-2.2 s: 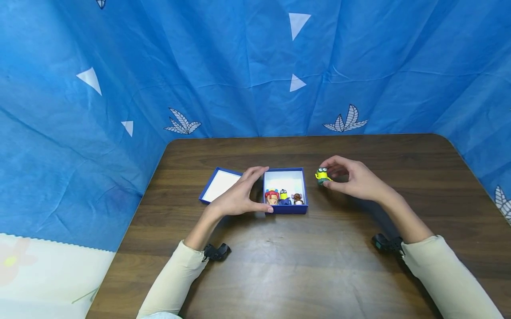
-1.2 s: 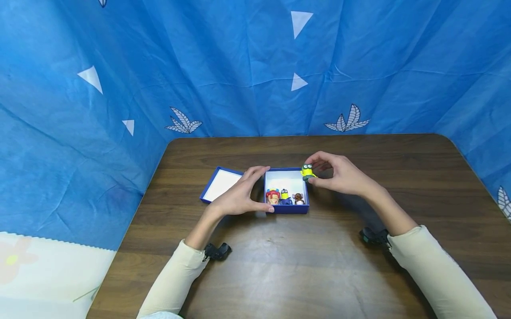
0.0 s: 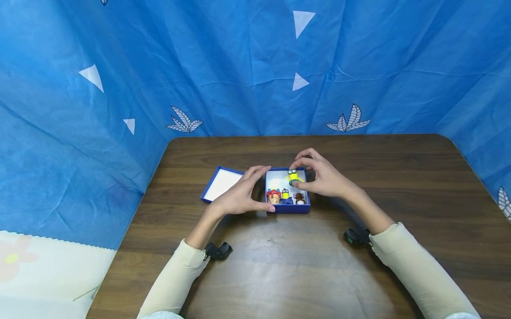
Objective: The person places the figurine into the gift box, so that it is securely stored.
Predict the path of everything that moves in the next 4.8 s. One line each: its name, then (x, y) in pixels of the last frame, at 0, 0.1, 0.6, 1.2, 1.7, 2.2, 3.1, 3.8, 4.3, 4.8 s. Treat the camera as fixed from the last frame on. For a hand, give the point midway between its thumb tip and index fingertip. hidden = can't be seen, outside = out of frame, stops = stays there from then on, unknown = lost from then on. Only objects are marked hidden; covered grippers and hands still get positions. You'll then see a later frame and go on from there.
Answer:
right hand: (293, 179) (292, 179) (292, 182) (293, 184) (293, 184) (297, 184) (298, 184) (302, 190) (297, 184) (290, 186)

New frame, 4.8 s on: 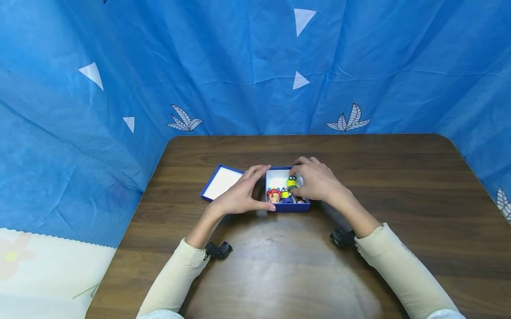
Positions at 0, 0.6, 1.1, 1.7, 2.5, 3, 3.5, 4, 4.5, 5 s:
left hand: (272, 186) (273, 186) (273, 187) (271, 186) (248, 183) (232, 186) (213, 183) (214, 181) (214, 186) (209, 182)
right hand: (290, 185) (296, 182) (298, 181) (297, 182) (280, 169) (259, 179) (240, 187) (238, 193) (240, 191) (239, 184)

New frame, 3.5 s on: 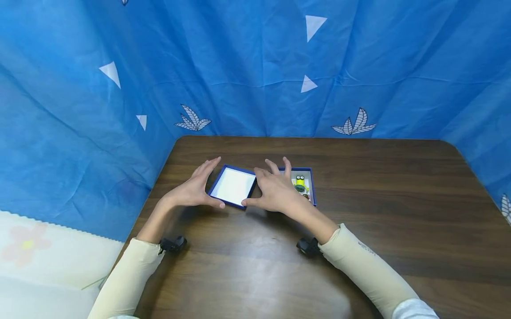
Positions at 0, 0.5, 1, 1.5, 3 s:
blue gift box lid with white interior: (233, 187) (233, 186) (232, 186) (230, 181) (254, 170)
left hand: (221, 182) (221, 180) (221, 185) (217, 180) (237, 172)
right hand: (248, 187) (245, 192) (247, 190) (246, 183) (273, 172)

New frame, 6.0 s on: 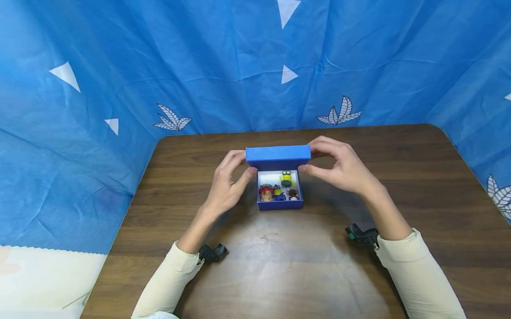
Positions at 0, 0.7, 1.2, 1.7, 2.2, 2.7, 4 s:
blue gift box lid with white interior: (278, 158) (276, 157) (275, 157) (277, 156) (278, 158) (280, 167) (278, 182)
left hand: (256, 162) (249, 152) (247, 153) (256, 162) (259, 164) (262, 170) (261, 187)
right hand: (302, 164) (302, 143) (300, 143) (298, 152) (297, 157) (294, 164) (291, 181)

